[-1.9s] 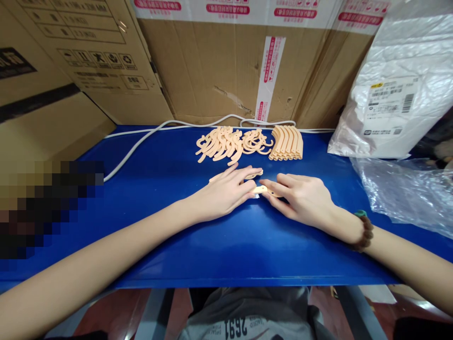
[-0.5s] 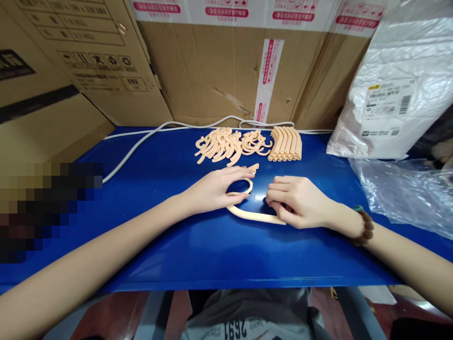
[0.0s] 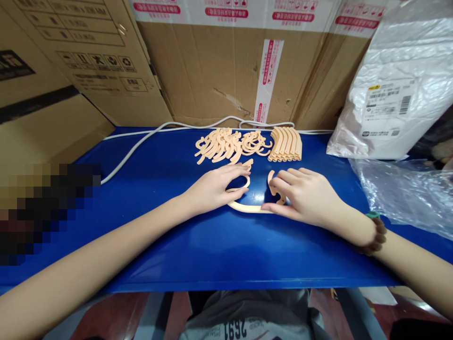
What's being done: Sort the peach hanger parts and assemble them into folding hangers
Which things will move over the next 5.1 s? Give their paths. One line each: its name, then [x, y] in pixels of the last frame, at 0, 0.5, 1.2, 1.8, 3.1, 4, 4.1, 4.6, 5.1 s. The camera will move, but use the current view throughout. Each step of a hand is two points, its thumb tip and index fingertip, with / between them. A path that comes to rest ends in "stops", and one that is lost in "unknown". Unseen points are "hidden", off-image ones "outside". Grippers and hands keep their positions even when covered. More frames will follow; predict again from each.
peach folding hanger: [244, 202] [244, 206] [246, 198] [247, 198] [228, 195] [213, 171] stops
left hand: [248, 190]/[252, 176] [248, 189]/[252, 176] [252, 197]/[258, 181] [252, 196]/[259, 186] [219, 203]/[224, 184] [209, 179]/[207, 161] [209, 179]/[207, 161] [210, 176]/[205, 156] [211, 175]/[205, 157]
right hand: [262, 207]/[275, 192] [259, 223]/[256, 212] [264, 204]/[258, 201] [263, 203]/[259, 193] [263, 200]/[254, 183] stops

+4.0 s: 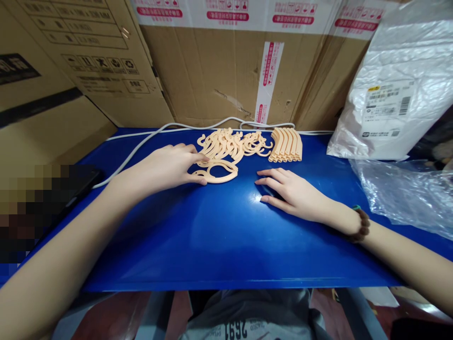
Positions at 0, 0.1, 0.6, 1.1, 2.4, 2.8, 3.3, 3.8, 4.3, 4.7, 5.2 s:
peach hanger hook: hidden hidden hidden hidden hidden [251, 144] [260, 139] [252, 176] [251, 176] [250, 182] [260, 181]
left hand: [210, 179]/[208, 162] [210, 179]/[208, 161] [211, 176]/[206, 157] [213, 176]/[206, 158] [259, 202]/[263, 187] [258, 202]/[262, 187] [259, 203]/[263, 188] [253, 178]/[241, 194] [251, 178]/[239, 192] [249, 174]/[237, 191] [248, 180]/[247, 183]
right hand: [262, 199]/[256, 185] [262, 199]/[256, 185] [262, 200]/[256, 185] [263, 200]/[255, 185] [266, 151]/[266, 151] [253, 146]/[256, 147] [264, 139]/[268, 140] [251, 201]/[261, 198] [297, 135]/[293, 138] [263, 183]/[263, 186] [261, 181]/[271, 192]

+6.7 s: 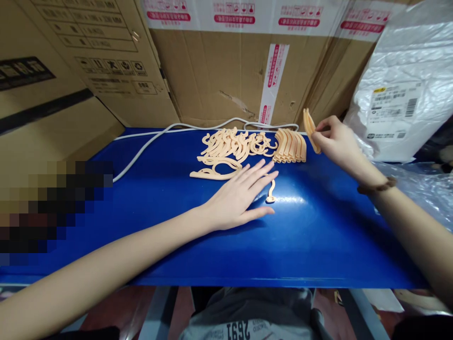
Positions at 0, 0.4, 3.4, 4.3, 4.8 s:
peach hanger hook: [273, 187] [273, 187] [273, 187] [276, 181] [279, 164]
peach curved hanger arm: [309, 131] [257, 194] [274, 208] [265, 196] [270, 201]
peach curved hanger arm: [314, 129] [262, 190] [277, 206] [270, 191] [276, 192]
left hand: [275, 213]/[279, 174] [264, 189]/[266, 166] [259, 196]/[253, 191] [260, 179]/[261, 177] [269, 183]/[270, 181]
right hand: [312, 137]/[315, 132] [274, 202]/[272, 200] outside [273, 184]/[278, 188] [286, 169]/[282, 160]

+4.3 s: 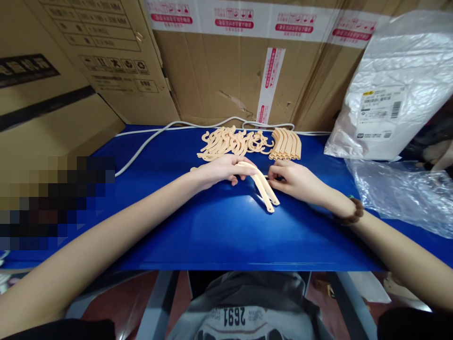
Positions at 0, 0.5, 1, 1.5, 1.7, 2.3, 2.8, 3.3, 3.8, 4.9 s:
peach hanger hook: [272, 177] [275, 161] [277, 160] [278, 159] [278, 159] [280, 159] [278, 160] stops
peach curved hanger arm: [262, 190] [266, 194] [238, 187] [237, 180] [239, 180] [241, 179] [243, 180] [245, 180] [246, 181] [251, 186]
left hand: [257, 173]/[258, 173] [266, 177]/[266, 176] [258, 169]/[256, 165] [252, 182]/[247, 182] [253, 183]/[248, 184] [254, 182]/[251, 181] [256, 182]/[252, 182] [258, 181]/[255, 183] [261, 182]/[257, 182] [256, 184]/[257, 180]
right hand: [269, 179]/[274, 183] [281, 165]/[278, 157] [277, 166]/[275, 155] [274, 167]/[278, 167] [273, 166]/[276, 165] [276, 166]/[278, 153] [276, 170]/[274, 148] [274, 171]/[271, 154] [273, 172]/[270, 154] [273, 173]/[273, 150]

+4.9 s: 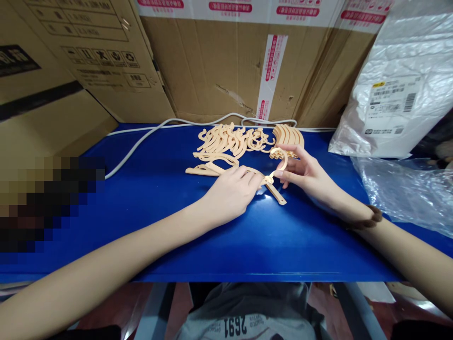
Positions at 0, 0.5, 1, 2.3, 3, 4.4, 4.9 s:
peach hanger hook: [282, 162] [283, 164] [282, 163] [255, 147] [251, 146] [257, 153] [261, 154]
peach curved hanger arm: [251, 187] [251, 188] [251, 189] [233, 182] [231, 182] [233, 188] [233, 190]
peach curved hanger arm: [271, 187] [271, 187] [271, 187] [269, 180] [269, 174] [273, 176] [273, 179]
left hand: [256, 185]/[257, 181] [256, 187]/[255, 184] [256, 188]/[254, 186] [251, 170]/[248, 162] [252, 159]/[258, 159] [257, 166]/[260, 170] [260, 170]/[264, 172]
right hand: [275, 174]/[275, 148] [277, 172]/[275, 148] [277, 173]/[273, 149] [270, 178]/[268, 179] [270, 179]/[267, 179] [273, 180]/[270, 175] [270, 182]/[267, 180]

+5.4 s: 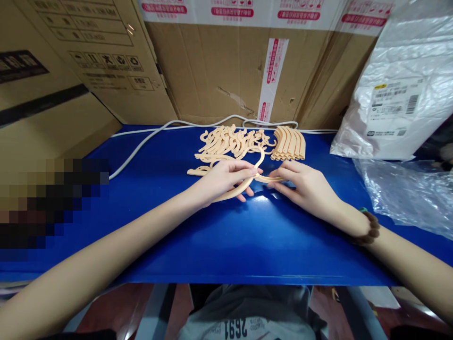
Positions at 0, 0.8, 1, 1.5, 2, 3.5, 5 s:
peach curved hanger arm: [233, 193] [232, 192] [232, 192] [230, 191] [229, 193] [225, 195] [224, 184]
left hand: [261, 171]/[265, 174] [260, 170]/[263, 174] [258, 170]/[262, 174] [259, 171]/[261, 173] [257, 174]/[263, 176] [258, 180]/[259, 183] [262, 188]/[257, 177]
right hand: [271, 183]/[269, 180] [272, 185]/[269, 182] [271, 185]/[269, 183] [270, 186]/[267, 184] [271, 187]/[266, 184] [270, 189]/[267, 190] [269, 189]/[273, 188]

